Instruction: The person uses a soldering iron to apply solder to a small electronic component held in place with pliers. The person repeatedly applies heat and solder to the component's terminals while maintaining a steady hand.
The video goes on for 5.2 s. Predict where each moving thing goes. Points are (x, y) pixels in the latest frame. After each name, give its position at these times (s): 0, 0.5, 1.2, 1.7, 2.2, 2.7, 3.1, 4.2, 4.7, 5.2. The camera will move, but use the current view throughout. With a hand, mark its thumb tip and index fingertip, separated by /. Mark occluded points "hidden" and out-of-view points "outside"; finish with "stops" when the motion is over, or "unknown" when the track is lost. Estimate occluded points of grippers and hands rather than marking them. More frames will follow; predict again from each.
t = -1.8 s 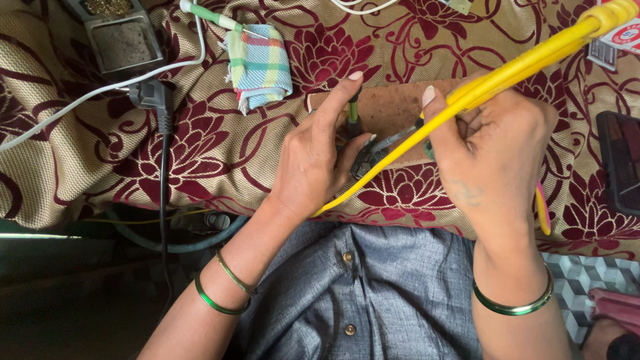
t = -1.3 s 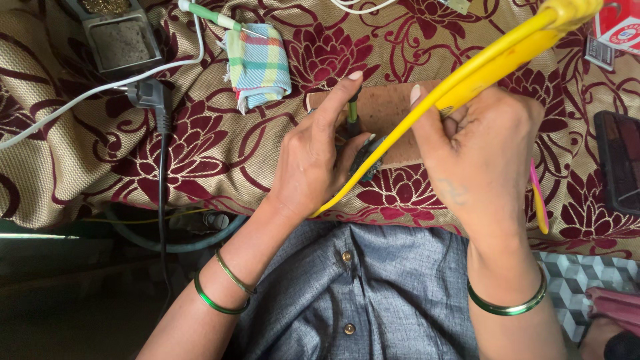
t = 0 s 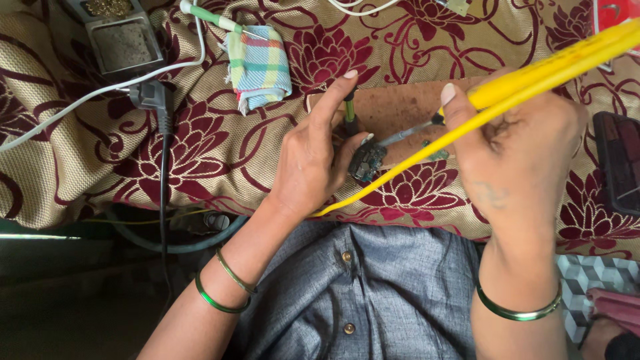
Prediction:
yellow soldering iron: (510, 85) (489, 88) (485, 86) (483, 87) (482, 84) (481, 84) (494, 83) (474, 78) stops
right hand: (450, 87)/(459, 109) (432, 96)/(443, 108) (429, 96)/(441, 111) (426, 97)/(439, 109) (426, 94)/(435, 106) (427, 92)/(438, 107) (437, 85)/(445, 102) (424, 84)/(437, 108) stops

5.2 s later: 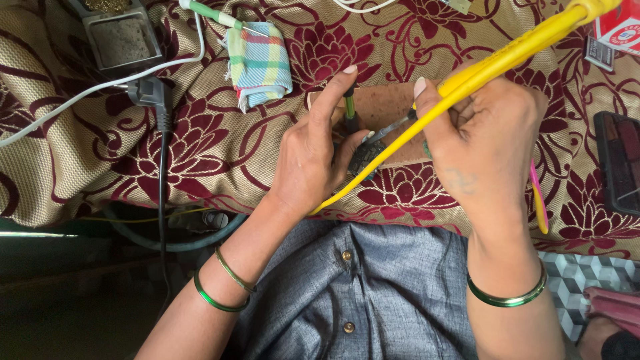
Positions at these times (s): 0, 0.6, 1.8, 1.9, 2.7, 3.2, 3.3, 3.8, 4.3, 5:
yellow soldering iron: (472, 76) (501, 78) (495, 74) (495, 74) (481, 75) (486, 71) (483, 71) (492, 67) (522, 99) (496, 87)
right hand: (422, 83)/(437, 109) (443, 87)/(452, 108) (447, 83)/(455, 113) (445, 83)/(456, 111) (430, 83)/(449, 113) (431, 76)/(453, 110) (429, 80)/(453, 114) (434, 78)/(458, 109) (455, 96)/(467, 122) (439, 96)/(450, 110)

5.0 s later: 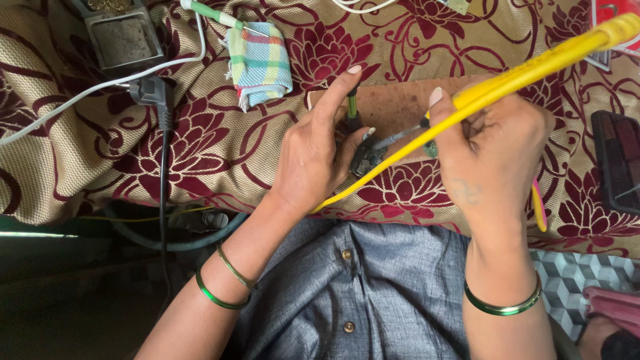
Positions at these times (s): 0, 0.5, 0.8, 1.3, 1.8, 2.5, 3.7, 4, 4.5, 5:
yellow soldering iron: (495, 87) (494, 85) (490, 82) (467, 65) (475, 77) (508, 104) (482, 79) (478, 65) (505, 77) (514, 157)
right hand: (439, 96)/(450, 110) (442, 93)/(446, 112) (438, 91)/(446, 107) (417, 80)/(434, 106) (428, 99)/(446, 114) (455, 102)/(461, 124) (435, 94)/(444, 114) (429, 88)/(442, 98) (448, 91)/(453, 102) (477, 143)/(479, 147)

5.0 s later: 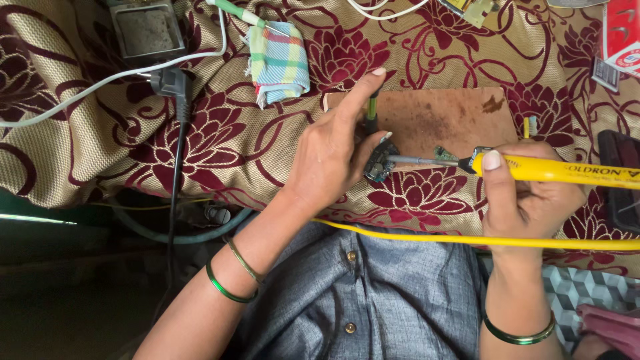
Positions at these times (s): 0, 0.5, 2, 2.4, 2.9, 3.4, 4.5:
yellow soldering iron: (530, 169) (523, 165) (521, 160) (520, 158) (513, 143) (526, 183) (474, 261)
right hand: (494, 153)/(495, 158) (483, 155)/(484, 159) (485, 149)/(486, 154) (484, 144)/(484, 149) (474, 134)/(477, 138) (505, 165)/(501, 174) (453, 229)/(471, 221)

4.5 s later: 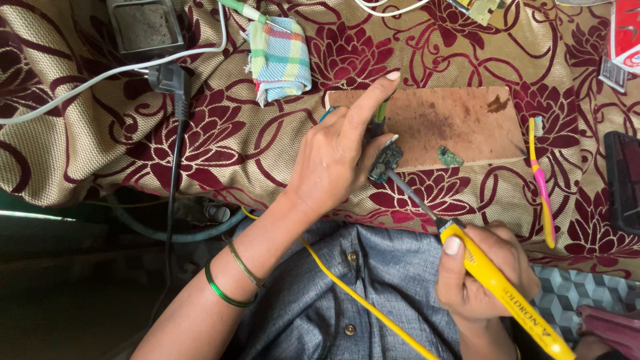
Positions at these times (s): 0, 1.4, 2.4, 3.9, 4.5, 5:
yellow soldering iron: (479, 267) (444, 284) (535, 206) (536, 182) (527, 176) (530, 185)
right hand: (458, 233)/(477, 225) (424, 249)/(442, 241) (507, 185)/(509, 191) (506, 160)/(507, 169) (495, 158)/(495, 169) (497, 167)/(499, 171)

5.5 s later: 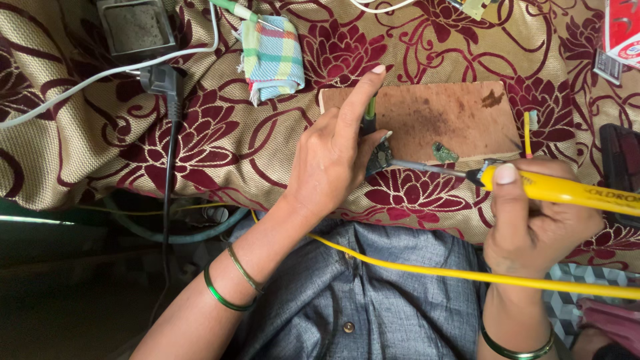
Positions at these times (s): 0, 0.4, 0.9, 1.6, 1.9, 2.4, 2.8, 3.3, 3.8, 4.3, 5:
yellow soldering iron: (532, 186) (521, 182) (519, 176) (517, 178) (509, 157) (511, 170) (536, 167) (526, 165) stops
right hand: (507, 168)/(508, 173) (487, 167)/(489, 169) (483, 159)/(483, 168) (481, 164)/(483, 168) (455, 157)/(466, 152) (460, 158)/(467, 165) (517, 153)/(509, 168) (502, 152)/(500, 165) (500, 151)/(497, 166) (495, 151)/(492, 165) (497, 148)/(495, 159)

